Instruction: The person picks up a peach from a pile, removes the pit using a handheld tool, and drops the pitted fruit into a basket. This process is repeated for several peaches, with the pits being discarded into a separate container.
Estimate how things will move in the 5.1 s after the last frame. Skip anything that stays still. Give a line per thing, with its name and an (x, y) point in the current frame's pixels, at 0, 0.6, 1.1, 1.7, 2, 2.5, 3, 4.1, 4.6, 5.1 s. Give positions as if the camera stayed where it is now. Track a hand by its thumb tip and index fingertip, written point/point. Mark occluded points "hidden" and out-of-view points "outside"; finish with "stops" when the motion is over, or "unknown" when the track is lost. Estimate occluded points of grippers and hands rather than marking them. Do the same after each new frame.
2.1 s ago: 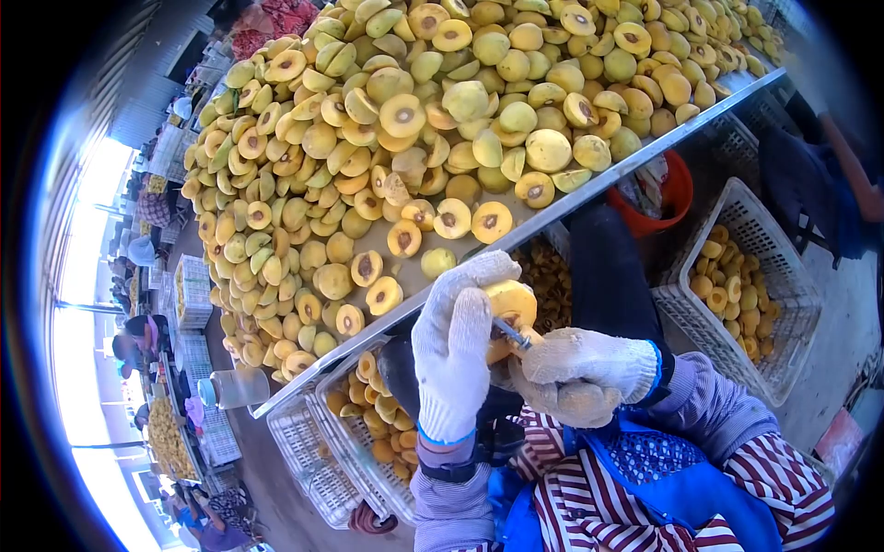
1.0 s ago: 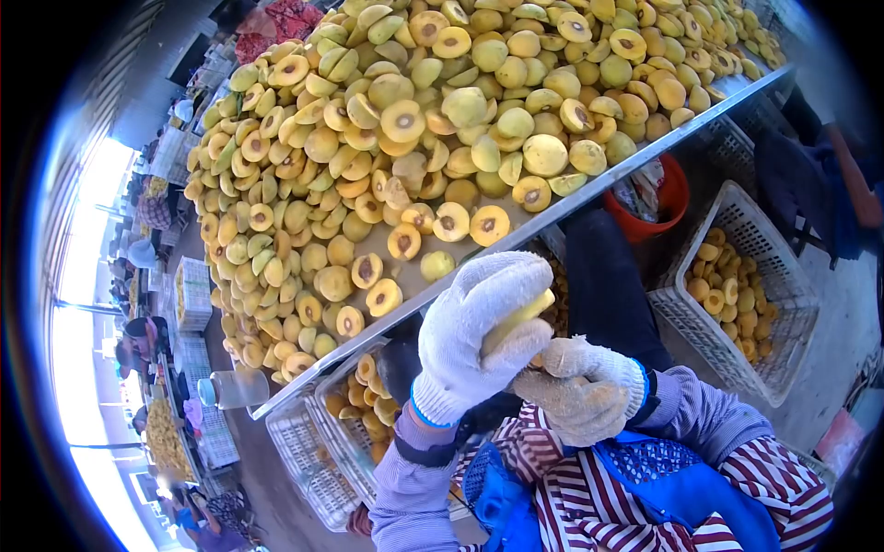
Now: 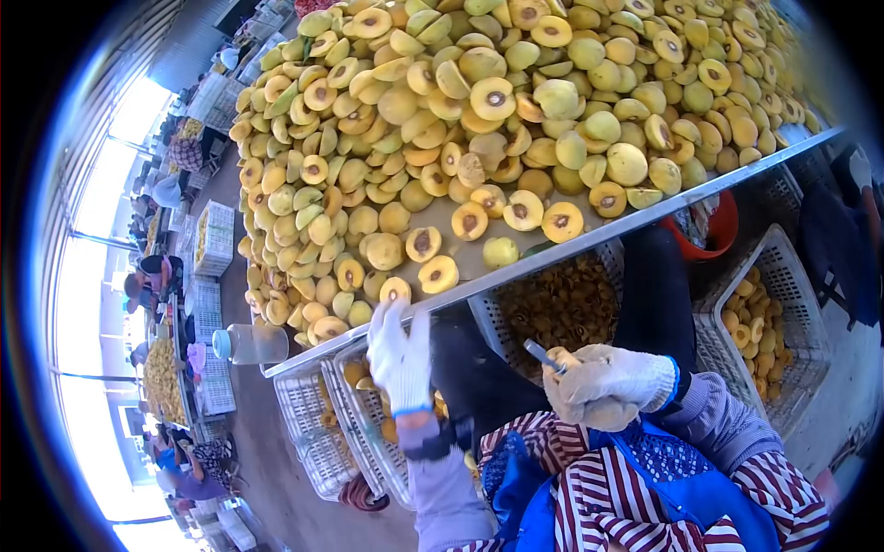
wooden-handled pitting tool: (550, 360) (547, 318) (565, 332) (542, 345) (548, 342) (566, 332) (609, 317) (610, 313) (647, 315) (706, 304)
yellow peach half: (438, 275) (496, 271) (534, 300) (488, 320) (513, 321) (545, 304) (591, 280) (598, 294) (663, 279) (756, 278)
left hand: (421, 316)/(401, 305) (456, 253)/(479, 237) (495, 279)/(505, 253) (466, 318)/(472, 276) (459, 320)/(486, 279) (511, 328)/(501, 270) (582, 321)/(590, 271) (542, 278)/(553, 235) (635, 309)/(630, 251) (741, 255)/(728, 231)
right hand: (558, 389)/(569, 409) (533, 346)/(538, 351) (542, 357)/(554, 370) (528, 377)/(529, 370) (533, 368)/(539, 356) (550, 364)/(555, 385) (597, 344)/(597, 374) (601, 337)/(588, 339) (637, 350)/(616, 370) (702, 332)/(709, 376)

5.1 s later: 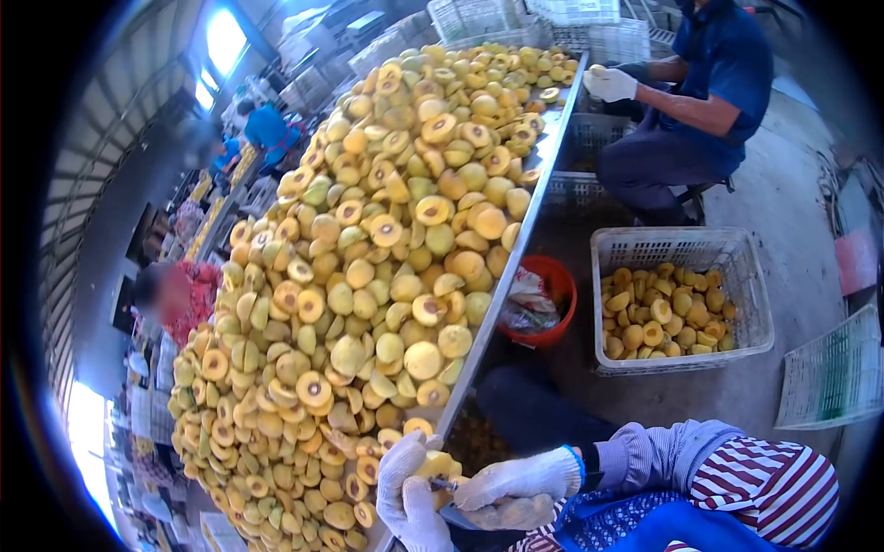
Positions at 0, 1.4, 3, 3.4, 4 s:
wooden-handled pitting tool: (453, 484) (462, 534) (423, 474) (427, 486) (447, 509)
yellow peach half: (437, 472) (438, 512) hidden hidden hidden
yellow peach half: (356, 486) (356, 486) hidden hidden (395, 512)
left hand: (409, 474)/(418, 443) (384, 504)/(426, 475) (464, 529)/(457, 501) (453, 524)/(452, 509) (368, 525)/(371, 490)
right hand: (465, 501)/(497, 518) (474, 531)/outside (421, 499)/(433, 496) (418, 513)/(427, 506) (448, 530)/(457, 515)

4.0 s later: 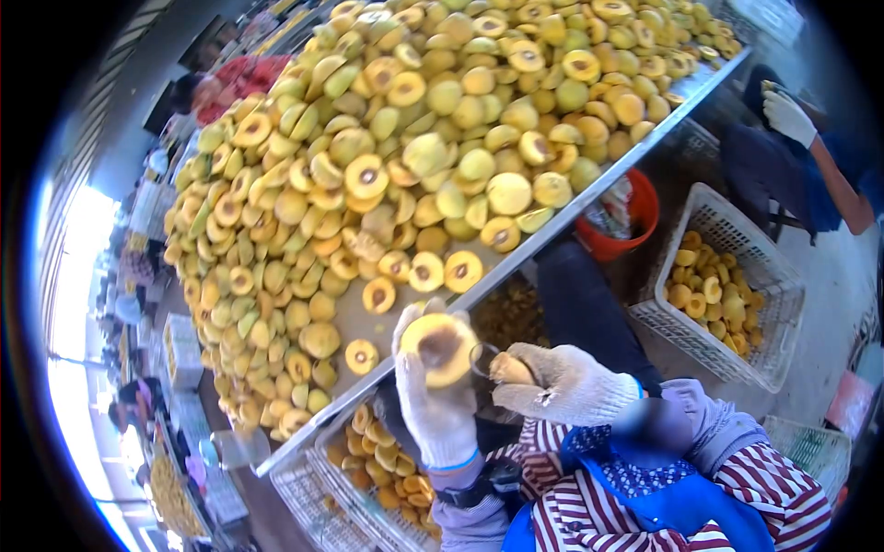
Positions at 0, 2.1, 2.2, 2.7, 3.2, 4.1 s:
wooden-handled pitting tool: (504, 367) hidden (585, 372) (517, 400) (507, 419) (503, 427)
yellow peach half: (439, 349) hidden (532, 349) (517, 374) (459, 361) (375, 444)
left hand: (395, 357)/(409, 310) (533, 337)/(553, 336) (565, 347)/(567, 329) (450, 368)/(514, 329) (384, 360)/(434, 318) (334, 445)/(349, 427)
right hand: (497, 397)/(507, 381) (580, 393)/(626, 431) (564, 386)/(599, 419) (522, 413)/(539, 450) (503, 451)/(504, 454) (504, 463)/(520, 455)

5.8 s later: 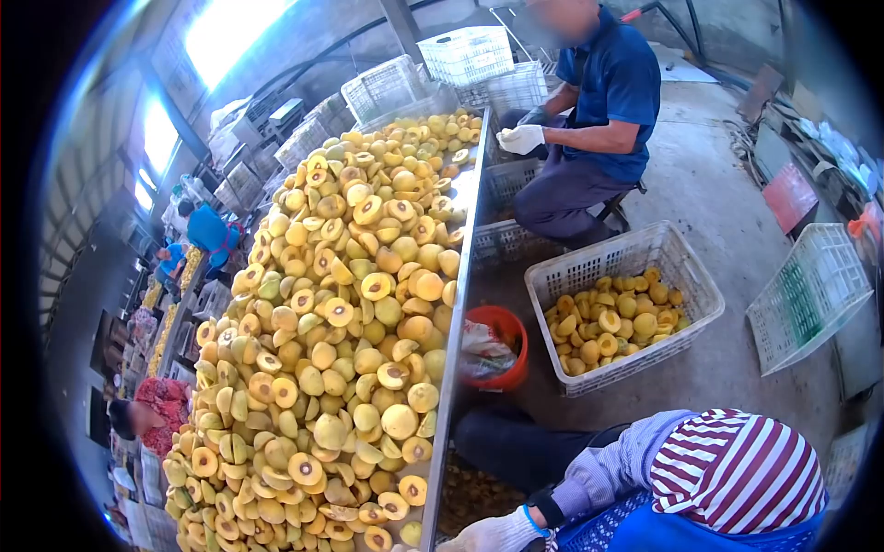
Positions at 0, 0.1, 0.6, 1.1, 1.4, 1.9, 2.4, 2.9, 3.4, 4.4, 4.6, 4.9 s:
wooden-handled pitting tool: hidden hidden outside outside outside (440, 544) outside outside outside outside outside outside
yellow peach half: (377, 540) (377, 540) (377, 540) (377, 540) (377, 540) (377, 540) (377, 540) (377, 540) (377, 540) (377, 540) (382, 546) outside

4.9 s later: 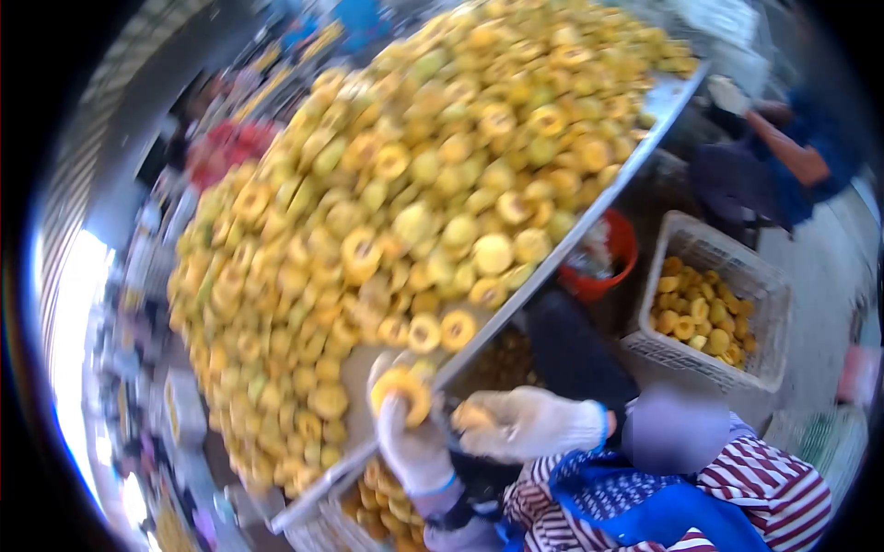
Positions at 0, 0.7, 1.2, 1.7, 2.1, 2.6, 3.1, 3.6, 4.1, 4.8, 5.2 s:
wooden-handled pitting tool: (470, 415) (464, 429) (472, 423) (440, 454) (448, 462) (455, 442) (453, 447) (448, 448) (473, 428) (450, 431) (405, 454)
yellow peach half: (401, 396) (438, 416) (467, 390) (398, 419) (391, 438) (446, 414) (447, 417) (446, 423) hidden hidden hidden
left hand: (374, 403)/(388, 371) (392, 440)/(401, 393) (429, 388)/(444, 371) (348, 413)/(377, 394) (358, 432)/(384, 412) (416, 418)/(420, 404) (411, 422)/(419, 407) (376, 423)/(419, 392) (369, 474)/(353, 469) (386, 401)/(376, 392) (368, 465)/(338, 451)
right hand: (464, 441)/(456, 429) (459, 455)/(459, 441) (466, 444)/(495, 464) (481, 364)/(479, 332) (658, 221)/(659, 147) (446, 466)/(460, 465) (449, 474)/(462, 483) (458, 474)/(479, 497) (488, 461)/(499, 472) (466, 456)/(477, 465) (418, 466)/(430, 471)

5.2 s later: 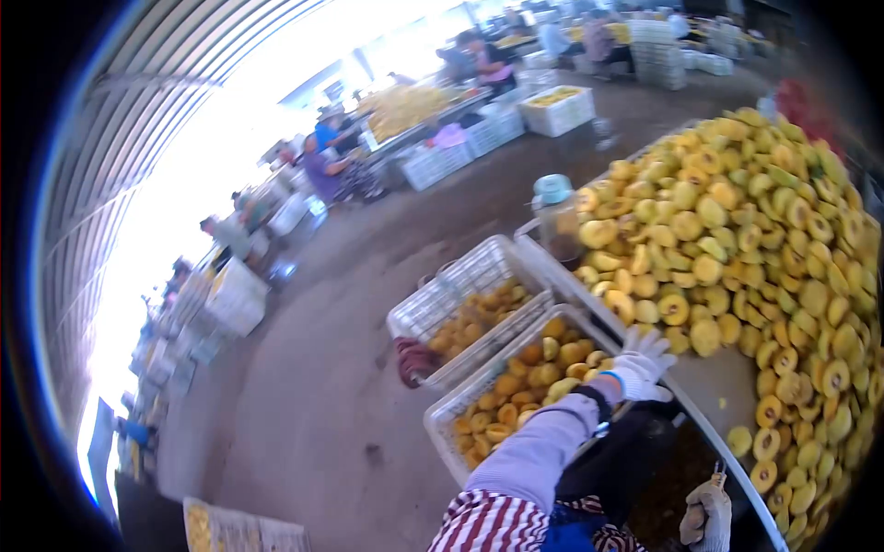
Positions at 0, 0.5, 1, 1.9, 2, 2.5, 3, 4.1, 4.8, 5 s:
wooden-handled pitting tool: (718, 477) (675, 438) (699, 461) (748, 519) (756, 517) (771, 492) (764, 507) outside (744, 543) (758, 535)
yellow peach half: hidden hidden hidden (794, 367) (783, 396) (792, 467) (794, 490) (780, 519) hidden hidden
yellow peach half: (793, 429) (793, 429) (793, 429) (793, 429) (793, 429) (793, 429) (793, 429) (793, 429) (765, 436) (791, 456)
left hand: (665, 400)/(670, 359) (666, 400)/(673, 357) (666, 399)/(668, 363) (790, 408)/(794, 374) (787, 406)/(787, 383) (809, 430)/(803, 439) (807, 465)/(806, 462) (804, 474)/(797, 498) (756, 442)/(762, 416) (790, 428)/(788, 430)
right hand: (704, 490)/(697, 501) (662, 447)/(660, 455) (686, 478)/(678, 490) (741, 523)/(731, 528) (748, 520)/(738, 524) (761, 501)/(768, 494) (752, 518)/(757, 512) outside outside (747, 546)/(736, 547)

